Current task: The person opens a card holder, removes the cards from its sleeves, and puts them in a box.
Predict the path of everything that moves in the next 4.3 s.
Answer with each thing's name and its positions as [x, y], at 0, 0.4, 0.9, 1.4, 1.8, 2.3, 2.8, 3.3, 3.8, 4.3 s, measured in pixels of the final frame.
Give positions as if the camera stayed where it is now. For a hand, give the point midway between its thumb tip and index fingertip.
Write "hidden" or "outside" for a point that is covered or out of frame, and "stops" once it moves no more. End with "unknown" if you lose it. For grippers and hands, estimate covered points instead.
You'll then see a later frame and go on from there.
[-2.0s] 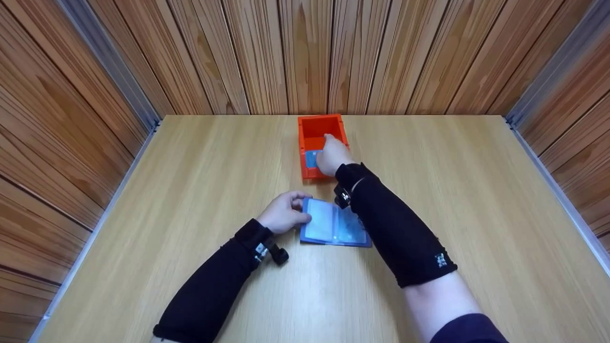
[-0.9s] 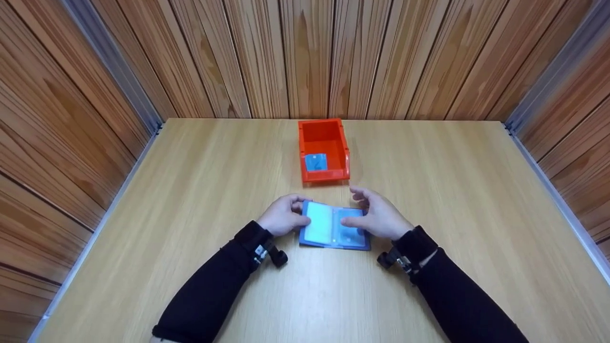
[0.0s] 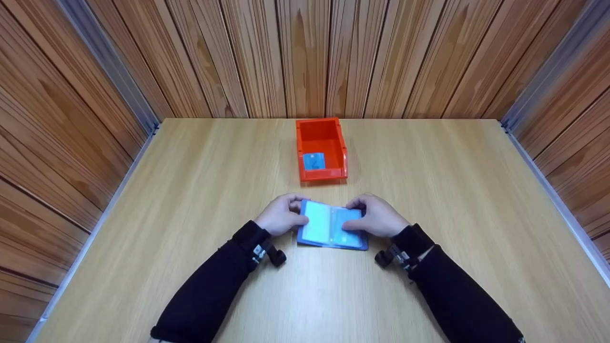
light blue card with black stripe: [347, 228] [346, 227] [347, 224] [347, 224] [344, 226] [316, 222] stops
right hand: [349, 217] [349, 209] [352, 208] [352, 208] [351, 205] [319, 237] [317, 247] [334, 205] [332, 216] [335, 215]

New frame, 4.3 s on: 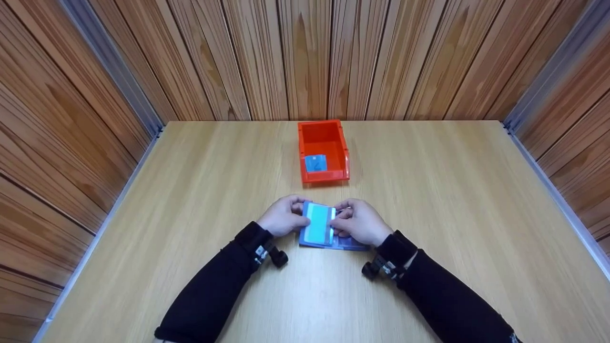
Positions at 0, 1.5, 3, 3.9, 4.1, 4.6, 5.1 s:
light blue card with black stripe: [321, 224] [348, 211] [317, 144] [319, 160] stops
right hand: [337, 217] [359, 204] [328, 141] [327, 154] [343, 172] [357, 221] [356, 227]

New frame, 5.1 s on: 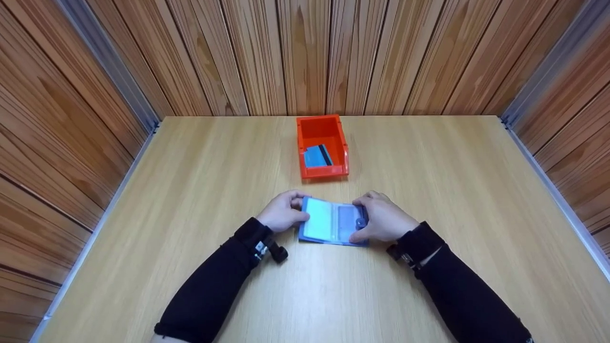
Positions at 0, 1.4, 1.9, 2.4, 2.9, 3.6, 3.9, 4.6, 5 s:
dark blue credit card: [348, 223] hidden [320, 221] stops
right hand: [355, 222] [332, 213] [320, 239] [322, 231] [339, 207] [336, 211] stops

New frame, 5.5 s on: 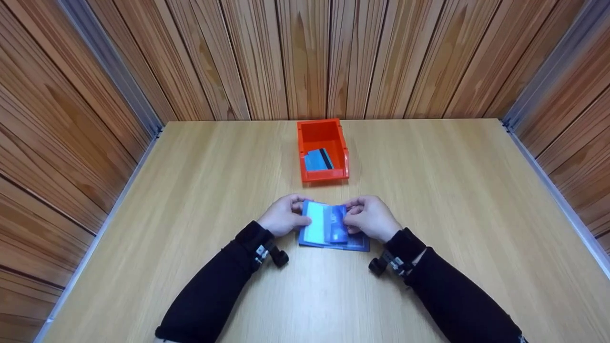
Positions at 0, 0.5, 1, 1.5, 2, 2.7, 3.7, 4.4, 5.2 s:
dark blue credit card: [335, 224] [354, 201] [331, 150] [318, 151] [316, 160] stops
dark blue credit card: hidden [351, 230] [351, 230] [351, 230] [351, 230] [351, 230] [351, 230] [349, 228] [321, 224]
right hand: [349, 214] [366, 193] [345, 146] [327, 146] [328, 150] [354, 199] [358, 227] [358, 226] [327, 238]

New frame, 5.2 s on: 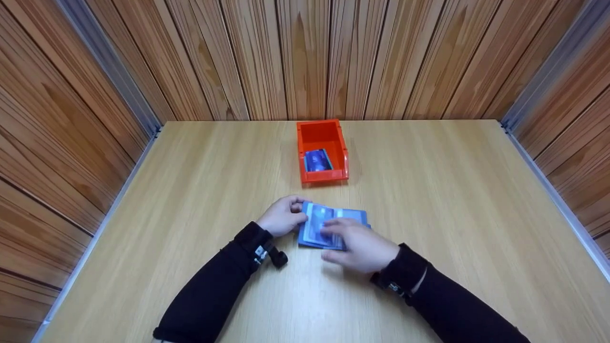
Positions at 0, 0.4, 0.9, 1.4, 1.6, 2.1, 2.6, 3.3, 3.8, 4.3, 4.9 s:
dark blue credit card: [321, 225] [319, 225] [320, 226] [320, 225] [320, 225] [321, 225] [322, 225] [342, 224] [348, 217] [347, 176] [316, 150]
right hand: [326, 239] [326, 252] [334, 217] [337, 215] [335, 217] [336, 217] [336, 218] [352, 213] [358, 205] [361, 168] [327, 142]

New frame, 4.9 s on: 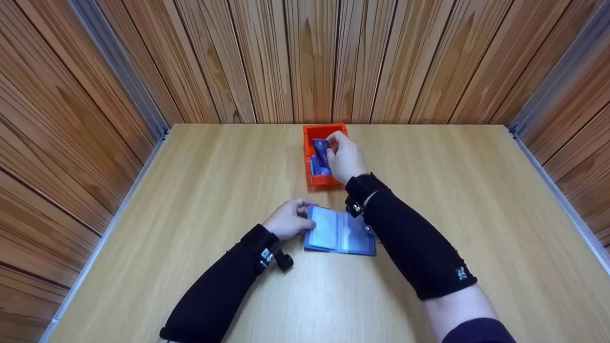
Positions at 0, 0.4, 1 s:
right hand: [333, 146] [332, 151] [328, 158]

